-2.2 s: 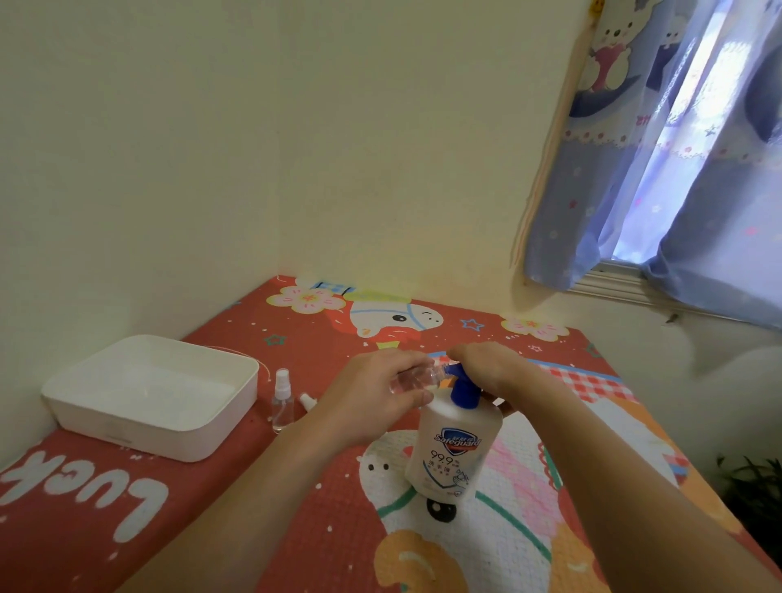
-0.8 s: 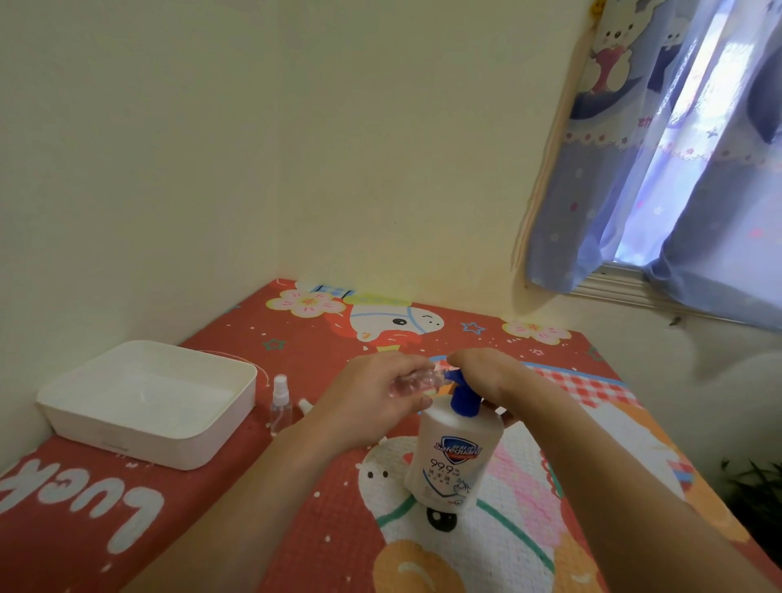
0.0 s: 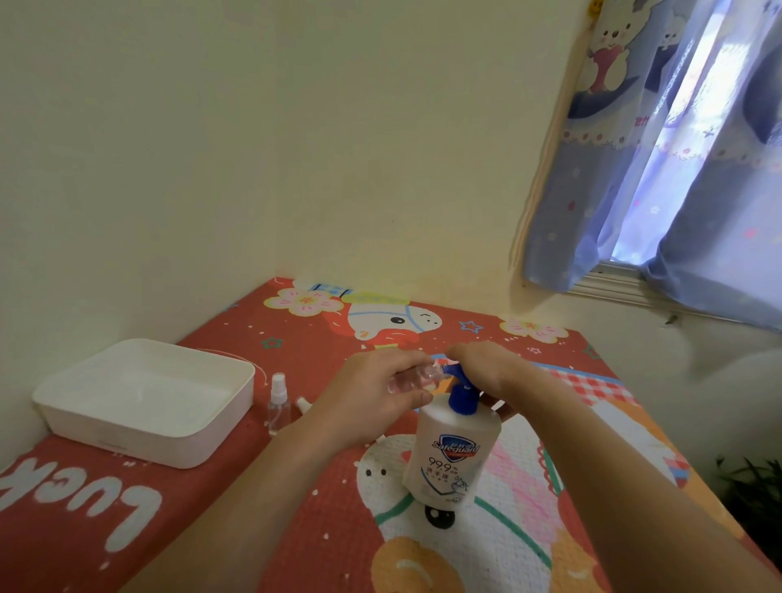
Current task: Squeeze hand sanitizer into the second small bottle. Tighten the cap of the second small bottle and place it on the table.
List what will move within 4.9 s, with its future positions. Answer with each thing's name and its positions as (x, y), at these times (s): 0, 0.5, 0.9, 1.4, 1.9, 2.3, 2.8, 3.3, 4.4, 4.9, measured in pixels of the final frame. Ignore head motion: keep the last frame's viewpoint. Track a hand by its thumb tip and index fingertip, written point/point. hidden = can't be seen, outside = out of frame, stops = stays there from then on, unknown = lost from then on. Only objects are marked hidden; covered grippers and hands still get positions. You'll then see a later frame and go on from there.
white sanitizer bottle with blue pump: (453, 447) (453, 447) (453, 447) (453, 447) (453, 447) (452, 451) (464, 426) (458, 412) stops
small clear bottle: (415, 379) (414, 388) (415, 384) (418, 389) (419, 386) (416, 387) (408, 393) (376, 378) (322, 402) (322, 410)
white spray cap with tube: hidden hidden hidden hidden hidden hidden hidden (373, 430) (368, 390) (374, 365)
left hand: (429, 391)/(433, 356) (429, 397)/(431, 358) (429, 395)/(432, 358) (433, 400)/(437, 367) (435, 396)/(440, 369) (429, 398)/(429, 365) (420, 395)/(408, 367) (389, 383)/(380, 353) (336, 408)/(326, 383) (338, 413)/(329, 388)
right hand: (463, 356)/(457, 373) (462, 365)/(459, 374) (465, 369)/(460, 374) (460, 363)/(459, 374) (478, 321)/(449, 357) (445, 452)/(456, 395) (459, 426)/(470, 375) (480, 392)/(508, 363) (376, 390)/(373, 376) (373, 363)/(368, 359)

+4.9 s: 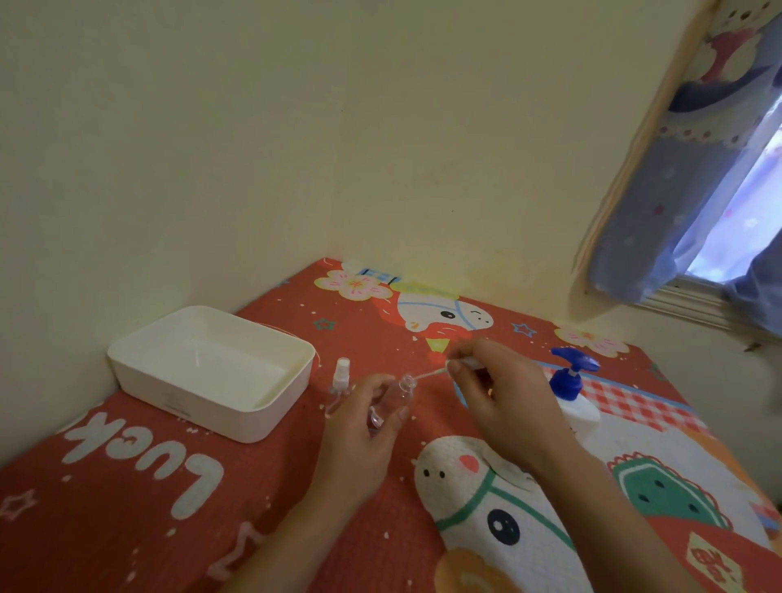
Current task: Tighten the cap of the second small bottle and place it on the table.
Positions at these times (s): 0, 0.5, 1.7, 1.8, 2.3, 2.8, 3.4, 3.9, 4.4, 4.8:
small clear bottle: (390, 402) (392, 409) (403, 420) (401, 418) (396, 411) (397, 409) (396, 415) (377, 401) (360, 406) (357, 407)
white spray cap with tube: (464, 363) (421, 382) (434, 387) (435, 388) (429, 383) (426, 387) (422, 389) (405, 369) (370, 381) (368, 375)
white spray cap with tube: (360, 394) (360, 394) (360, 394) (360, 394) (360, 394) (360, 394) (360, 394) (360, 394) (360, 394) (375, 385)
left hand: (406, 407)/(398, 379) (411, 408)/(407, 385) (422, 421)/(422, 388) (415, 422)/(419, 391) (412, 419)/(413, 390) (416, 416)/(413, 387) (418, 421)/(413, 392) (400, 403)/(377, 367) (334, 371)/(346, 362) (331, 370)/(343, 365)
right hand: (454, 360)/(446, 354) (420, 378)/(405, 372) (400, 375)/(447, 404) (396, 381)/(417, 382) (399, 389)/(409, 369) (408, 397)/(416, 393) (408, 386)/(405, 386) (393, 367)/(393, 351) (367, 378)/(357, 357) (356, 382)/(359, 349)

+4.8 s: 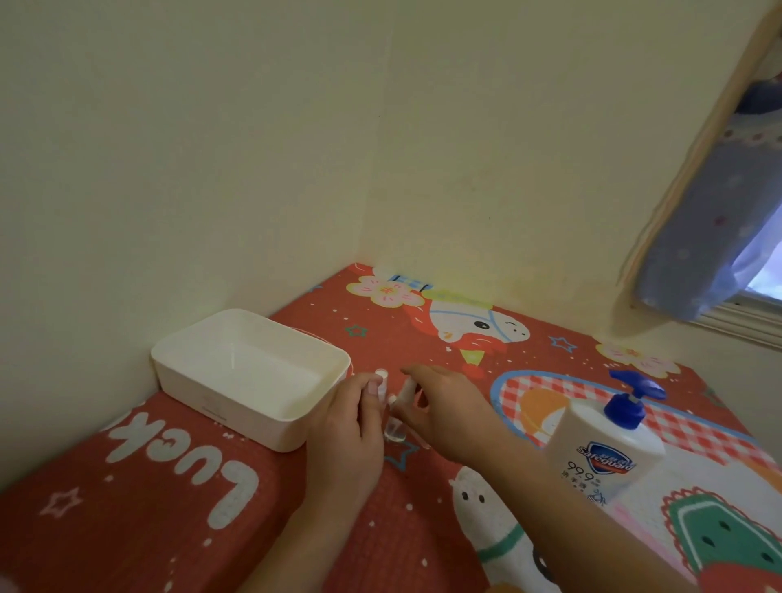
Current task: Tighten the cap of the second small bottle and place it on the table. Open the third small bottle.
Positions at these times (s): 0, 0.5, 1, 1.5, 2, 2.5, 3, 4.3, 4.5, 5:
small clear bottle: hidden (418, 424) (457, 413) (433, 438) (442, 432) (443, 432) (432, 427) (426, 425) (456, 424) (563, 418)
white spray cap with tube: (413, 397) (435, 387) (457, 377) (461, 411) (483, 423) (482, 428) (507, 407) (449, 440) (455, 443) (471, 450)
left hand: (371, 383)/(382, 378) (382, 386)/(386, 391) (425, 402)/(420, 391) (462, 433)/(457, 413) (458, 443)/(458, 417) (446, 443)/(451, 416) (439, 438)/(437, 414) (444, 430)/(432, 408) (475, 428)/(471, 406) (581, 415)/(586, 406)
right hand: (394, 395)/(396, 361) (412, 417)/(428, 434) (448, 420)/(458, 411) (476, 427)/(465, 407) (460, 420)/(463, 420) (458, 438)/(452, 389) (489, 407)/(487, 396) (452, 430)/(456, 435) (497, 431)/(492, 426) (610, 440)/(653, 403)

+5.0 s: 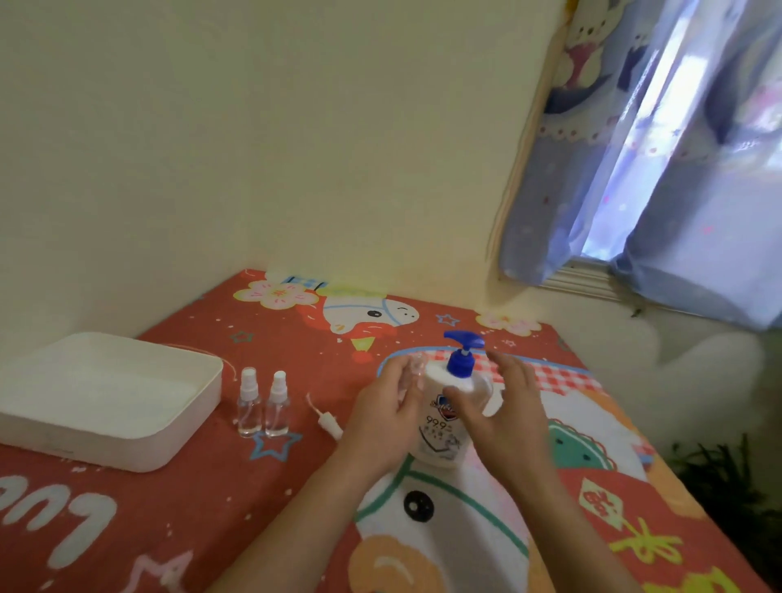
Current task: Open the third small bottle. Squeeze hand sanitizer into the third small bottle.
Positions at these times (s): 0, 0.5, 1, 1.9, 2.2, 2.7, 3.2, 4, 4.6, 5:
white sanitizer bottle with blue pump: (450, 410) (447, 431) (444, 439) stops
left hand: (423, 372)/(429, 364) (422, 391)/(423, 373) (426, 382)/(430, 359) (422, 374)/(430, 344) (423, 383)/(421, 362) (426, 377)/(428, 356) (428, 376)/(431, 359) (428, 380)/(427, 353) (429, 383)/(424, 365) (436, 376)/(429, 356)
right hand: (451, 389)/(483, 353) (443, 414)/(452, 373) (464, 341)/(443, 369) (451, 358)/(445, 370) (454, 360)/(445, 371) (451, 361)/(443, 374) (441, 340)/(438, 383) (443, 358)/(444, 370) (454, 359)/(447, 361) (439, 341)/(441, 379)

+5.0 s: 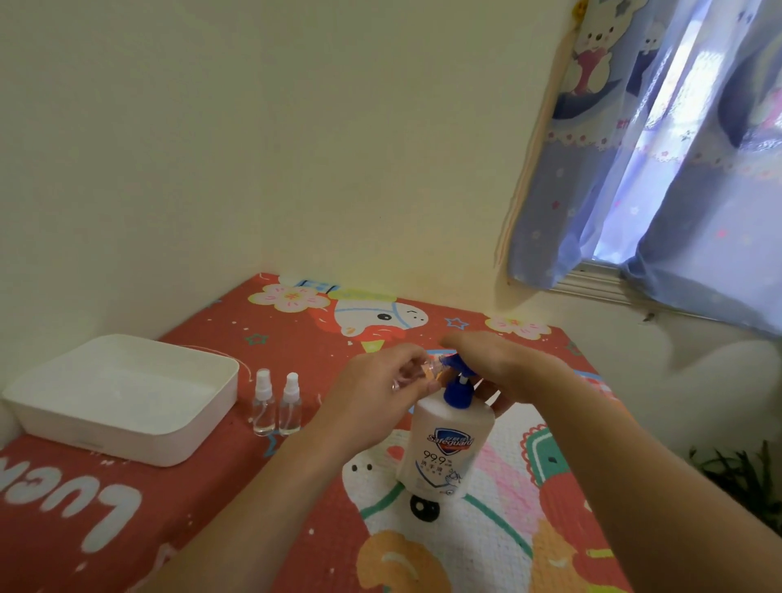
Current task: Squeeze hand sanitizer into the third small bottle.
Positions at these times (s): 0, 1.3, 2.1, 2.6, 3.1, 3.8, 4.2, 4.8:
right hand: (441, 346)/(443, 383) (451, 364)/(442, 366) (441, 360)/(445, 380) (441, 350)/(440, 380) (458, 363)/(451, 367) (444, 365)/(448, 386) (455, 368)/(449, 372) (456, 363)/(449, 366)

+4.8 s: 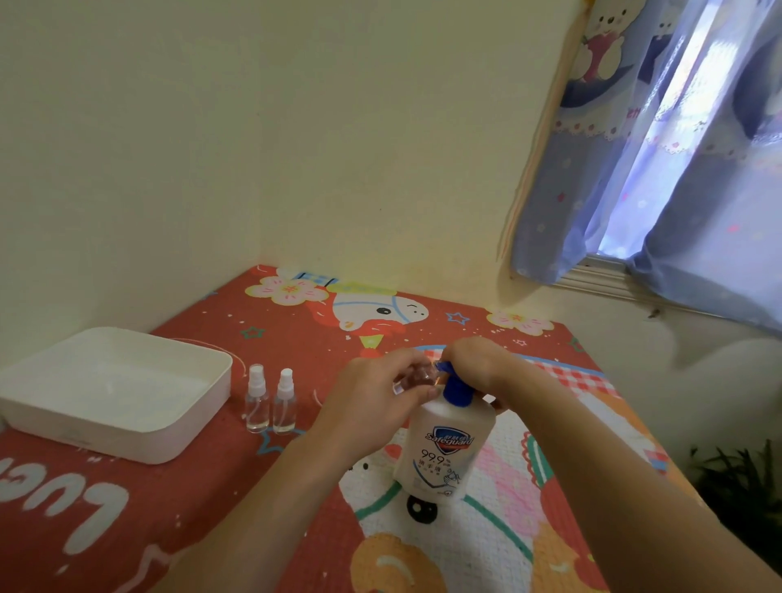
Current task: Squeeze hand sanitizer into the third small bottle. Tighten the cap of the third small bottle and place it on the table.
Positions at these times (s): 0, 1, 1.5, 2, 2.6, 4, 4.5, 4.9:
white sanitizer bottle with blue pump: (445, 439) (445, 439) (445, 439) (445, 439) (444, 435) (444, 412) stops
small clear bottle: (414, 378) (413, 379) (416, 374) (412, 377) (407, 376) (315, 397) (295, 402) (295, 405)
white spray cap with tube: hidden hidden hidden hidden hidden hidden (355, 395) (365, 368)
left hand: (438, 388)/(433, 363) (435, 386)/(433, 360) (439, 382)/(438, 357) (432, 381)/(434, 361) (422, 377)/(423, 362) (331, 408)/(323, 375) (313, 406)/(306, 379) (311, 402)/(312, 382)
right hand: (458, 360)/(450, 363) (459, 368)/(456, 375) (447, 356)/(449, 378) (487, 314)/(447, 345) (438, 432)/(443, 383) (337, 410)/(343, 405) (351, 390)/(348, 385) (369, 355)/(356, 357)

